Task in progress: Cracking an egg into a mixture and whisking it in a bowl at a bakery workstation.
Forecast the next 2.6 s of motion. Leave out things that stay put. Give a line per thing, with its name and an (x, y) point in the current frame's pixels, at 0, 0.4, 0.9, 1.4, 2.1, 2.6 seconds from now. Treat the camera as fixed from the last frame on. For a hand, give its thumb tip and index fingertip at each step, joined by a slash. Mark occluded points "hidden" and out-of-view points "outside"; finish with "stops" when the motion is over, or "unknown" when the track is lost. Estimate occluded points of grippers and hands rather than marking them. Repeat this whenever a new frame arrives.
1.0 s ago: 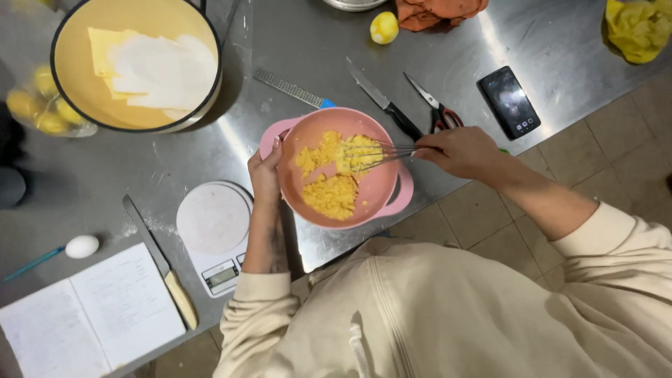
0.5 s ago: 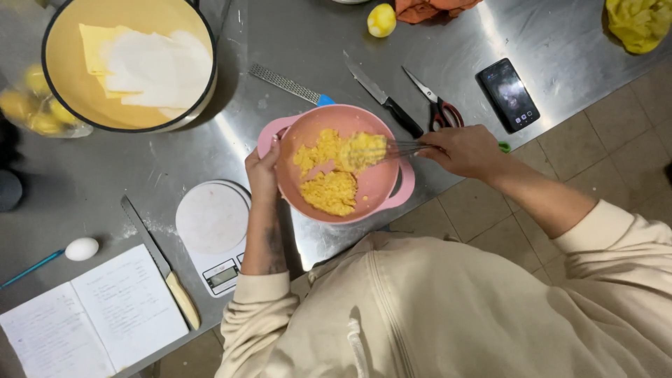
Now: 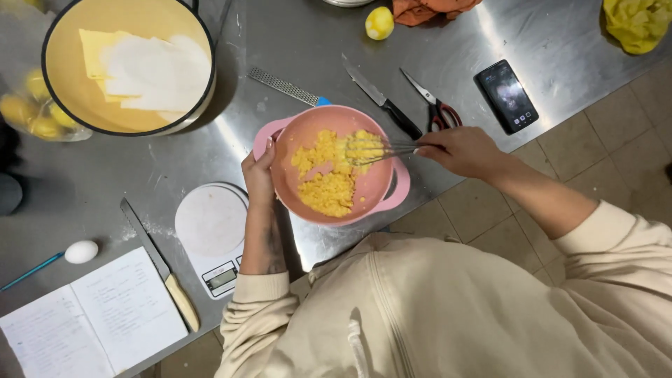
wire whisk with green handle: (412, 148) (407, 138) (405, 142) (407, 145) (414, 139) (357, 142)
right hand: (421, 153)/(420, 142) (421, 148)/(421, 144) (416, 147)/(418, 146) (413, 144)/(418, 145) (401, 148)/(416, 140) (355, 155)/(346, 144)

